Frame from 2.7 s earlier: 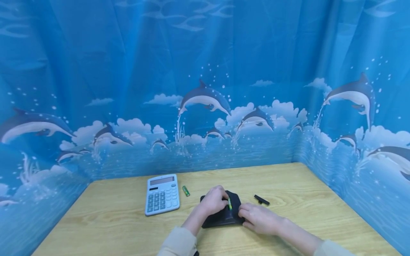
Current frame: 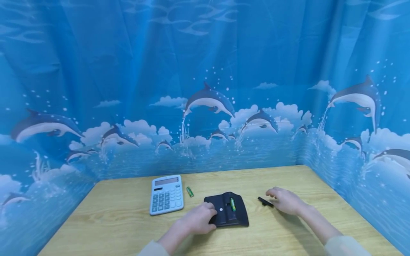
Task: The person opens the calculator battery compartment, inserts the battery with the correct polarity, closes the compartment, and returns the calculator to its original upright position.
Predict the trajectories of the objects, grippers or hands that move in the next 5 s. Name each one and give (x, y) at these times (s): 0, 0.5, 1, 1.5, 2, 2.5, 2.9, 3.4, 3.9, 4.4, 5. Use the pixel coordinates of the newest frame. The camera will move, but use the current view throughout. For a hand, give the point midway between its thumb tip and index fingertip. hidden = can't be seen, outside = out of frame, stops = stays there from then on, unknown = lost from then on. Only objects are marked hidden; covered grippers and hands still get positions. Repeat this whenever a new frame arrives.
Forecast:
black battery cover: (265, 202) (265, 202) (263, 201) (262, 203) (263, 204) (261, 202) (259, 201) (252, 200) (244, 200) (239, 202) (234, 202)
right hand: (268, 199) (268, 197) (265, 201) (263, 206) (262, 207) (259, 203) (256, 203) (249, 201) (243, 200) (237, 202) (232, 203)

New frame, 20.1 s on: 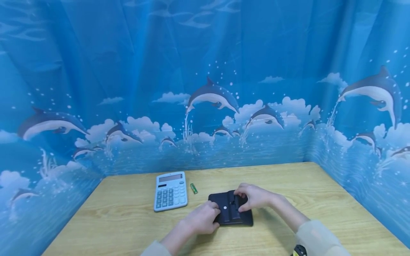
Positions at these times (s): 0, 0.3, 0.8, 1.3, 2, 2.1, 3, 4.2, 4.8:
right hand: (236, 202) (235, 200) (236, 202) (236, 202) (235, 202) (235, 203) (235, 201) (238, 203) (244, 198)

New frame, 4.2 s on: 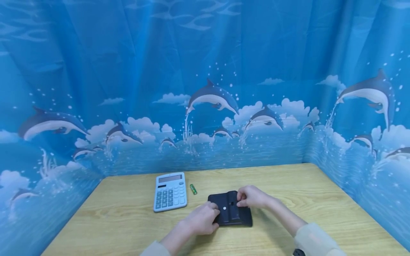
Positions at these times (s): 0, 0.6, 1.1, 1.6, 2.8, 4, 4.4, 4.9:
black calculator: (230, 209) (230, 209) (229, 208) (226, 205) (194, 200) (156, 243) stops
left hand: (218, 221) (218, 220) (215, 222) (209, 209) (179, 207) (137, 252) (139, 252) (139, 242)
right hand: (238, 204) (244, 199) (246, 199) (247, 203) (217, 194) (172, 227) (171, 228) (176, 218)

